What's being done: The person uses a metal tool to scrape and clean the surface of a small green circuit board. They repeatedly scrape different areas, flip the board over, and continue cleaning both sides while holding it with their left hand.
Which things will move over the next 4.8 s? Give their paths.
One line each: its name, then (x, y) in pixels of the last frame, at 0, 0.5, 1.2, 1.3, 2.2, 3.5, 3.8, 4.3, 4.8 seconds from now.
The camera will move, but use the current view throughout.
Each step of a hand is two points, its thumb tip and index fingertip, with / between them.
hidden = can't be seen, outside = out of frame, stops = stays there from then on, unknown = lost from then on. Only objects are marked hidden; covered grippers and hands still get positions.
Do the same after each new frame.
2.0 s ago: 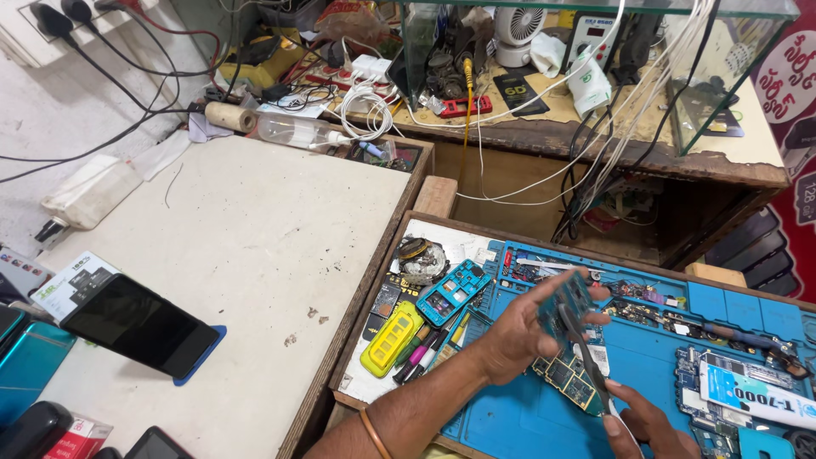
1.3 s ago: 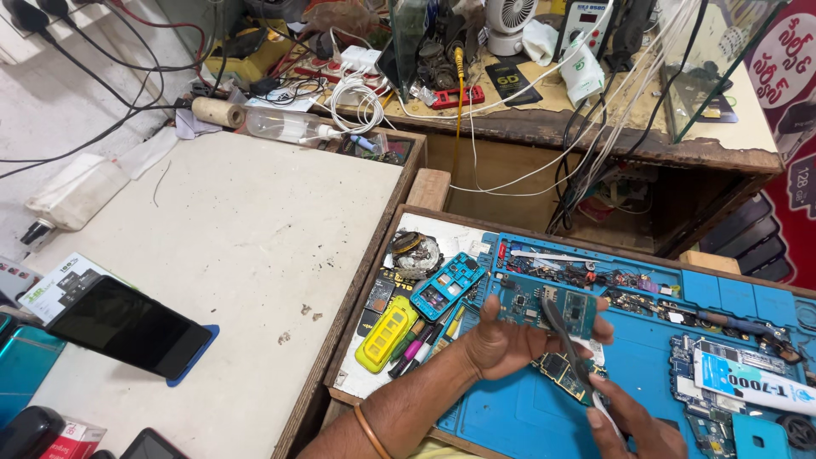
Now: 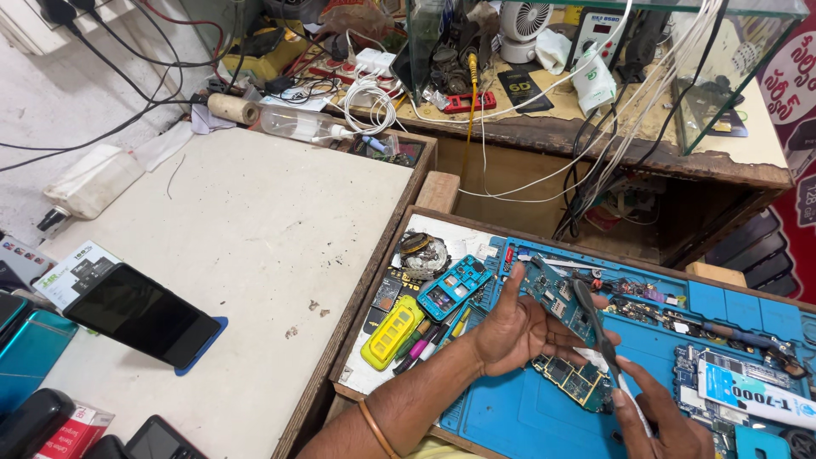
green circuit board with SIM slots: (557, 298) (558, 290) (552, 280) (556, 287) (548, 288) (576, 308) (589, 328) (576, 302) (595, 326)
gray and white toothbrush-like cleaning tool: (607, 349) (601, 348) (591, 362) (594, 364) (601, 367) (605, 359) (608, 359) (601, 354) (609, 356)
left hand: (509, 261)/(600, 302) (526, 273)/(587, 274) (576, 336)/(540, 231) (578, 347)/(545, 237) (494, 280)/(587, 283) (555, 339)/(586, 266) (583, 372)/(596, 277) (574, 348)/(574, 258) (597, 383)/(592, 264)
right hand: (617, 392)/(630, 362) (611, 395)/(622, 361) (610, 412)/(616, 383) (610, 414)/(617, 380) (615, 413)/(625, 376) (614, 404)/(625, 367) (618, 406)/(627, 367) (611, 401)/(624, 366) (617, 398)/(628, 365)

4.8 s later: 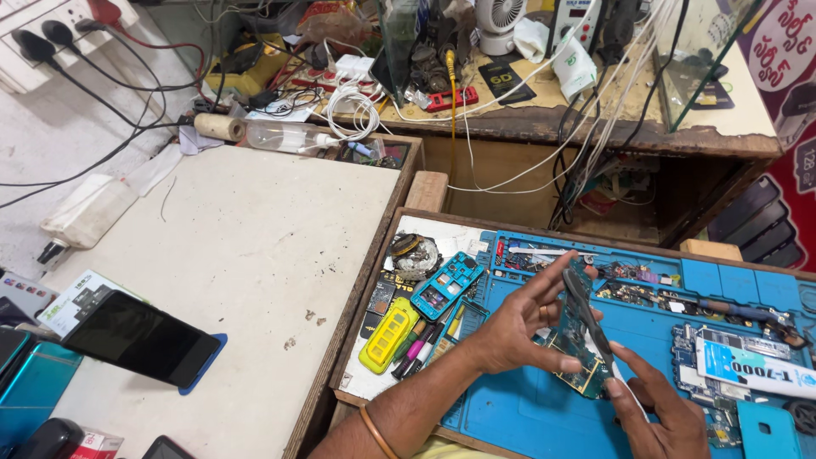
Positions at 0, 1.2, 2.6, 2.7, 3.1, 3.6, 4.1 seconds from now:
green circuit board with SIM slots: (576, 312) (550, 301) (561, 307) (559, 307) (562, 305) (537, 270) (531, 263)
left hand: (580, 370)/(571, 251) (500, 261)/(586, 306) (527, 326)/(590, 280) (523, 317)/(593, 281) (539, 324)/(581, 270) (558, 323)/(524, 225) (561, 321)/(508, 214)
right hand: (610, 382)/(619, 348) (610, 395)/(615, 352) (623, 396)/(609, 356) (621, 399)/(611, 356) (613, 399)/(616, 354) (614, 398)/(610, 353) (618, 391)/(612, 352)

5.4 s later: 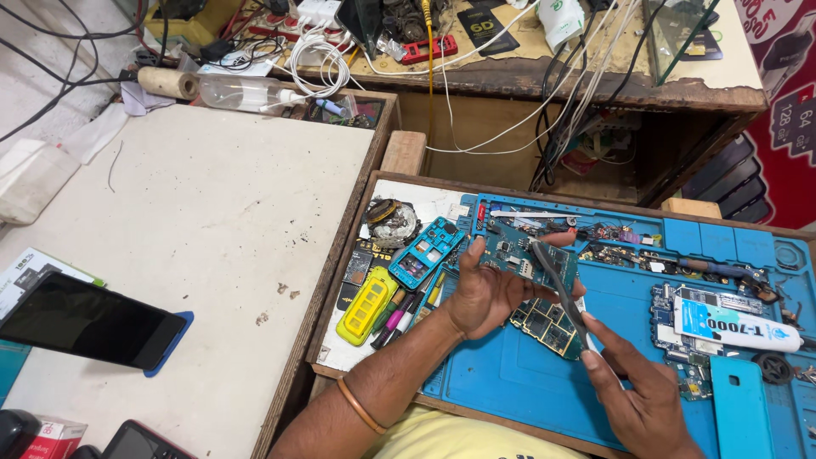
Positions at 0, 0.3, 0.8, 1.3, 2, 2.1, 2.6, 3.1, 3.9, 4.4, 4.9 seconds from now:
green circuit board with SIM slots: (530, 258) (529, 258) (529, 260) (550, 281) (538, 249) (537, 248) (537, 252) (516, 248) (522, 256) (512, 251) (524, 250)
gray and white toothbrush-like cleaning tool: (571, 311) (562, 318) (576, 316) (570, 318) (569, 316) (569, 314) (572, 315) (570, 319) (631, 287) (616, 290) (585, 301)
left hand: (471, 236)/(569, 238) (469, 233)/(568, 245) (471, 222)/(566, 257) (500, 246)/(585, 282) (551, 315)/(530, 194) (545, 310)/(524, 189) (538, 318)/(532, 192) (461, 256)/(555, 230) (456, 215)/(564, 265) (448, 220)/(554, 254) (474, 259)/(554, 230)
right hand: (588, 360)/(590, 317) (581, 367)/(582, 323) (597, 362)/(596, 325) (590, 362)/(593, 322) (593, 360)/(589, 322) (597, 361)/(590, 322) (602, 361)/(593, 326) (606, 367)/(596, 329) (641, 341)/(646, 300) (632, 344)/(635, 302) (607, 348)/(605, 306)

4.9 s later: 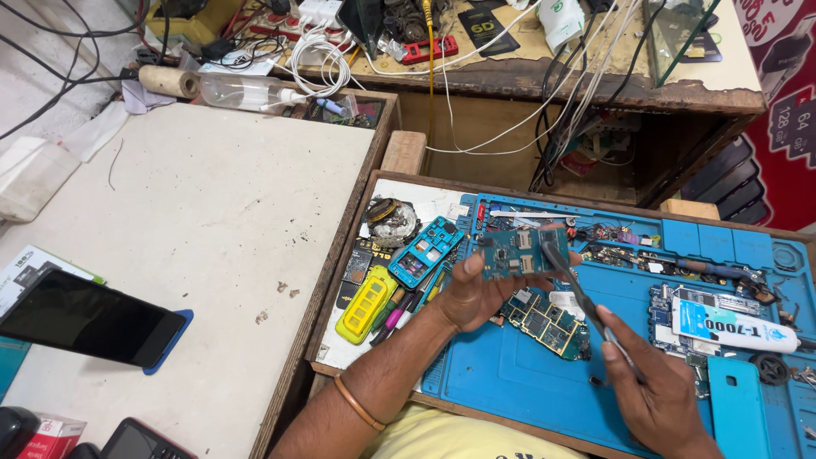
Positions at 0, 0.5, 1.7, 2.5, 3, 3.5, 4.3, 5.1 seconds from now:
green circuit board with SIM slots: (524, 252) (527, 251) (523, 249) (521, 247) (530, 257) (554, 294) (512, 235) (520, 234)
left hand: (474, 261)/(554, 233) (494, 287)/(545, 209) (460, 214)/(563, 243) (499, 224)/(544, 266) (511, 224)/(552, 264) (545, 256)/(569, 305) (495, 222)/(533, 226) (520, 240)/(529, 216)

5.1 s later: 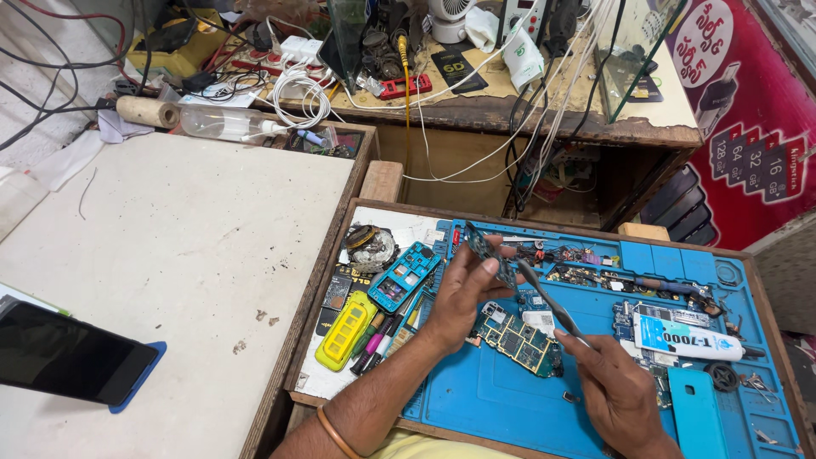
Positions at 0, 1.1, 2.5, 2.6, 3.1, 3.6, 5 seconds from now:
green circuit board with SIM slots: (491, 258) (549, 324) (526, 343) (525, 344) (521, 337) (520, 324) (515, 312)
gray and white toothbrush-like cleaning tool: (562, 316) (585, 294) (571, 301) (570, 302) (576, 297) (582, 292) (572, 300)
left hand: (490, 263)/(499, 240) (542, 341)/(560, 293) (510, 373)/(509, 311) (502, 376)/(502, 314) (509, 366)/(498, 309) (509, 356)/(490, 302) (506, 346)/(490, 290)
right hand: (579, 362)/(564, 330) (556, 376)/(577, 317) (555, 385)/(564, 328) (554, 386)/(562, 328) (557, 372)/(569, 315) (557, 362)/(572, 310) (541, 369)/(563, 322)

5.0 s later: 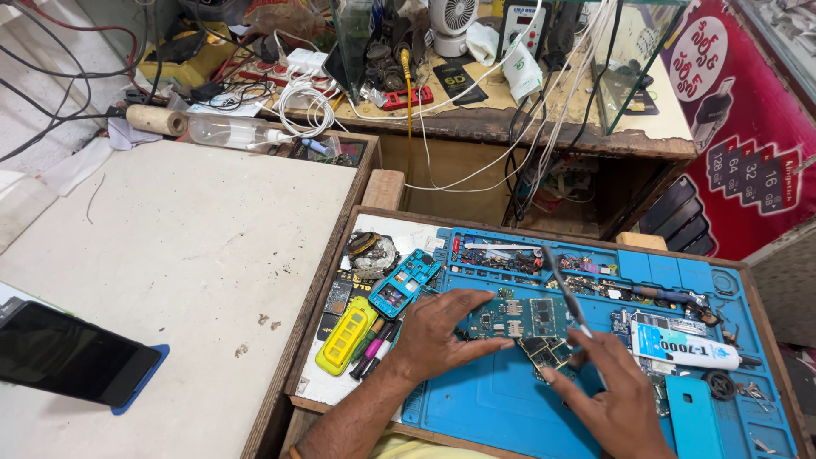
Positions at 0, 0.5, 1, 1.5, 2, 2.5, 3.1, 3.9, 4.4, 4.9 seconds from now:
green circuit board with SIM slots: (516, 317) (553, 334) (568, 328) (561, 329) (559, 332) (559, 334) (557, 333) (556, 333) (557, 332) (553, 338)
gray and white toothbrush-like cleaning tool: (573, 306) (583, 306) (601, 301) (596, 302) (593, 305) (593, 307) (590, 307) (591, 306) (592, 304) (583, 308)
teal phone front cover with keypad: (425, 298) (425, 298) (425, 298) (425, 298) (435, 314) (445, 339) (449, 363) (406, 290) (401, 296) (401, 296)
teal phone inner frame: (404, 283) (404, 283) (419, 273) (414, 278) (409, 284) (402, 296) (397, 298) hidden hidden hidden
left hand: (508, 351)/(492, 296) (490, 369)/(498, 283) (424, 316)/(420, 277) (418, 314)/(418, 291) (438, 356)/(427, 335) (429, 387)/(429, 367) (437, 395)/(433, 362) (416, 329)/(392, 287) (487, 345)/(464, 279) (527, 368)/(522, 301)
right hand: (543, 374)/(564, 329) (611, 346)/(584, 349) (627, 340)/(601, 341) (623, 341)/(596, 342) (620, 342)/(593, 343) (618, 344)/(593, 345) (615, 344)/(591, 345) (616, 343)/(591, 345) (616, 342)/(590, 345) (609, 346)/(585, 349)

